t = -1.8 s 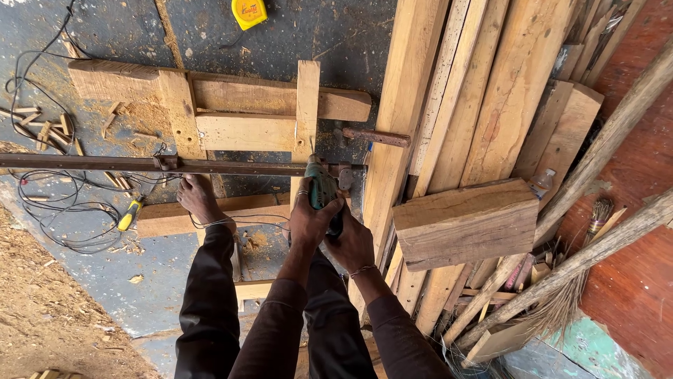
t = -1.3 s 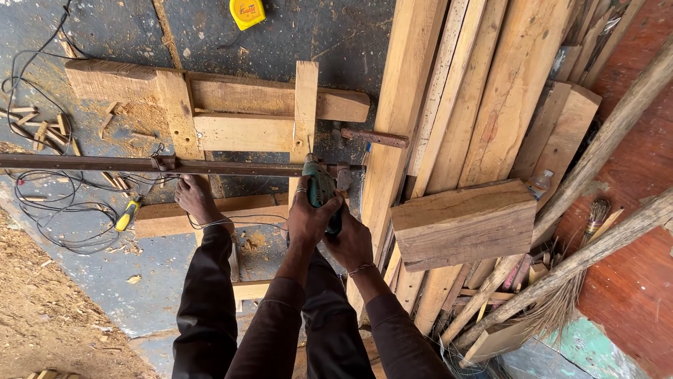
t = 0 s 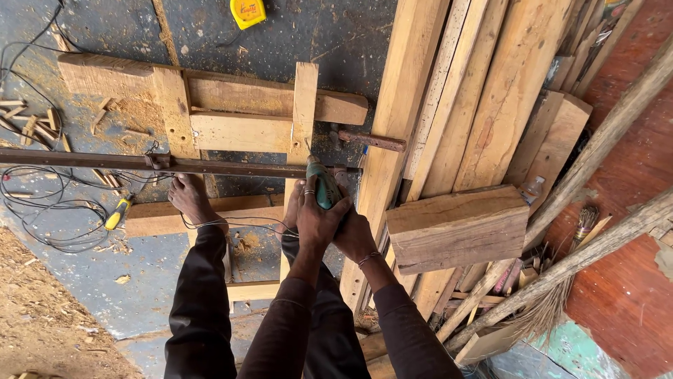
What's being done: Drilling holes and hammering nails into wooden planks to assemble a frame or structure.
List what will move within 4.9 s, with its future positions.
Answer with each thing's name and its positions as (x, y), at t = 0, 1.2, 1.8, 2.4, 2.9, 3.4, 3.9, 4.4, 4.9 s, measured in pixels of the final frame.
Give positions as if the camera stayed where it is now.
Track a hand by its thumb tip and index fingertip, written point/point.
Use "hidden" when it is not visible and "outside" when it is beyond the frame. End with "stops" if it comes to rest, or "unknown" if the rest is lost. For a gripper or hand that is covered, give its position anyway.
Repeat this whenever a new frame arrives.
green corded electric drill: (322, 187) (313, 181) (310, 184) (308, 178) stops
left hand: (346, 204)/(308, 179) (338, 194)/(313, 169) (334, 191)/(310, 168) (328, 187)/(304, 167) stops
right hand: (320, 226)/(343, 186) (317, 213)/(337, 176) (316, 212)/(331, 170) (318, 214)/(325, 165) (319, 216)/(329, 166) (319, 214)/(328, 164) (322, 212)/(327, 166) stops

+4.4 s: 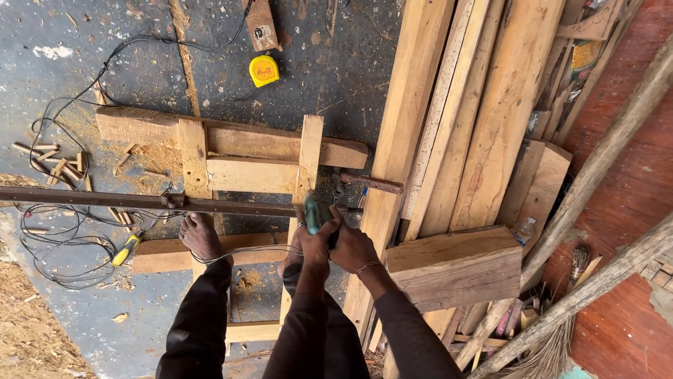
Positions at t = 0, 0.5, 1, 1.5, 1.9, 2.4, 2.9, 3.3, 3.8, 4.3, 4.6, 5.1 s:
left hand: (335, 223)/(304, 207) (334, 224)/(306, 204) (333, 231)/(311, 208) (339, 231)/(318, 206) (339, 229)/(318, 204) (336, 226)/(315, 203) (335, 224)/(309, 203) (334, 224)/(302, 204) (333, 229)/(300, 210) (328, 237)/(312, 218) (334, 230)/(315, 209) (334, 231)/(314, 212)

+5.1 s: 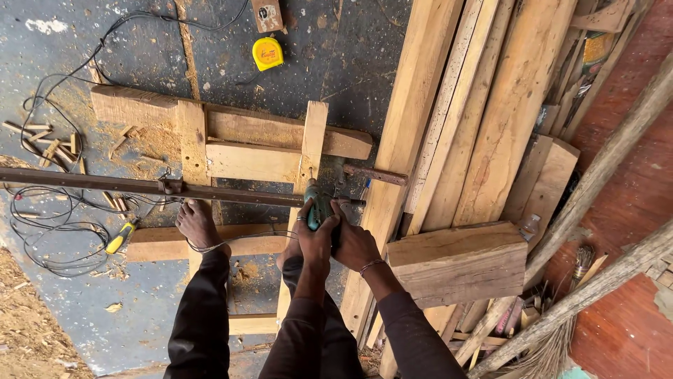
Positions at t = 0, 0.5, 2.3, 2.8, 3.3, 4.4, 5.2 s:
green corded electric drill: (318, 207) (327, 253) (124, 285) (123, 280) (123, 280) hidden hidden
ball-peen hammer with wooden handle: (369, 174) (369, 174) (369, 174) (369, 174) (369, 174) (383, 186) (356, 218)
left hand: (334, 219)/(314, 201) (331, 256)/(307, 232) (138, 289)/(108, 285) (121, 275)/(107, 278) (140, 201)/(138, 202) (309, 189)/(311, 183) (314, 196)/(319, 185)
right hand: (331, 241)/(337, 198) (329, 286)/(345, 236) unknown

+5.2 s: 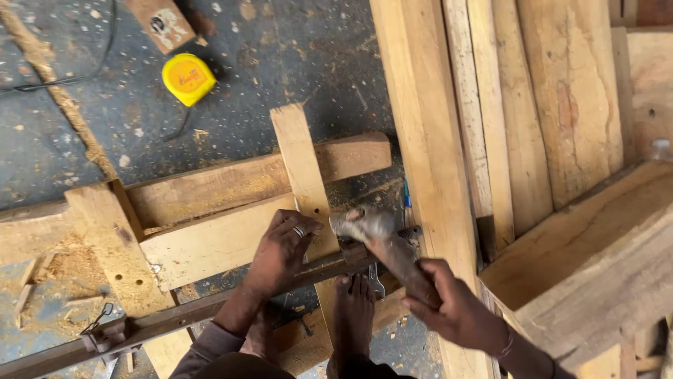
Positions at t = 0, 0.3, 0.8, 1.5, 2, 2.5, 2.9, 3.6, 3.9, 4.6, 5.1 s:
ball-peen hammer with wooden handle: (397, 256) (372, 277) (369, 289) (362, 285) (373, 274) (378, 301) (376, 319) (430, 291) (405, 247) (382, 271) (400, 301)
left hand: (315, 242)/(319, 222) (311, 233)/(317, 220) (309, 237)/(315, 223) (307, 241)/(315, 230) (278, 220)/(280, 194) (275, 201)/(245, 152) (284, 205)/(245, 148) (289, 200)/(249, 150) (292, 203)/(255, 157) (272, 192)/(258, 163) (269, 185)/(253, 159)
right hand: (407, 306)/(412, 273) (377, 311)/(381, 280) (369, 319)/(369, 294) (367, 310)/(368, 286) (367, 303)/(371, 289) (366, 304)/(365, 281) (372, 319)/(370, 296) (423, 297)/(425, 279) (418, 232)/(421, 221) (401, 245)/(409, 246) (403, 236)/(408, 231)

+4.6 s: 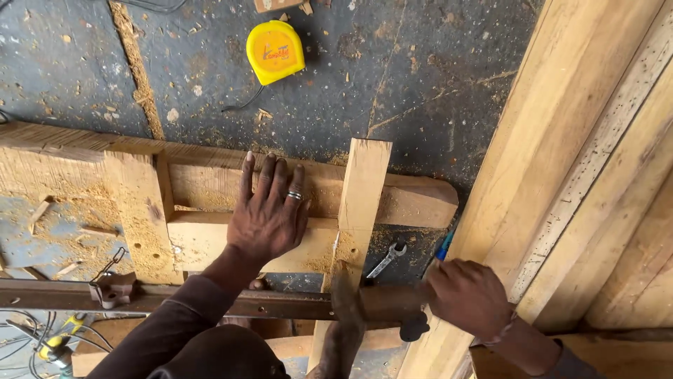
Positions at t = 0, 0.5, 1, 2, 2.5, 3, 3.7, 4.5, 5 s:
ball-peen hammer with wooden handle: (391, 300) (399, 336) (388, 302) (396, 328) (393, 269) (408, 205) (403, 242) (501, 238) (481, 258)
small wooden dowel peg: hidden hidden hidden hidden hidden hidden hidden (323, 244) (352, 233)
left hand: (304, 203)/(297, 164) (304, 197)/(293, 158) (300, 196)/(290, 157) (299, 193)/(287, 153) (309, 186)/(303, 155) (15, 238)/(0, 233) (79, 198)/(80, 197) (308, 238)/(310, 225) (348, 230)/(349, 218)
right hand: (428, 304)/(438, 311) (432, 287)/(440, 287) (410, 317)/(416, 305) (406, 289)/(419, 288) (429, 282)/(431, 270) (440, 216)/(443, 201) (428, 266)/(440, 247) (496, 281)/(515, 288) (479, 291)/(490, 284)

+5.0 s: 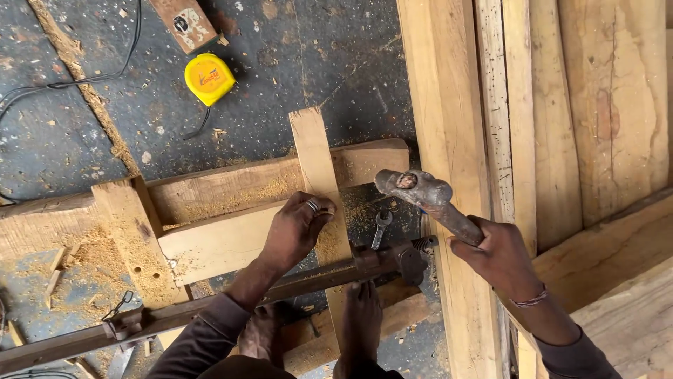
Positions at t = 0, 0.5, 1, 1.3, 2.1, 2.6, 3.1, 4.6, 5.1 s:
ball-peen hammer with wooden handle: (447, 214) (425, 223) (408, 241) (425, 251) (481, 265) (438, 263) (410, 240) (467, 273) (497, 277)
small wooden dowel peg: (329, 212) (336, 215) (343, 217) (345, 218) (352, 223) stops
left hand: (330, 215)/(329, 207) (323, 227)/(337, 211) (335, 228)/(340, 217) (337, 229)/(341, 218) (319, 224)/(323, 203) (296, 207)/(276, 174) (294, 205)/(274, 173) (289, 201)/(271, 172) (288, 201)/(271, 171)
right hand: (453, 240)/(463, 234) (437, 247)/(448, 245) (428, 254)/(436, 249) (430, 261)/(439, 254) (451, 259)/(454, 255) (433, 256)/(441, 251) (432, 238)/(440, 234) (420, 256)/(430, 252) (423, 237)/(431, 231)

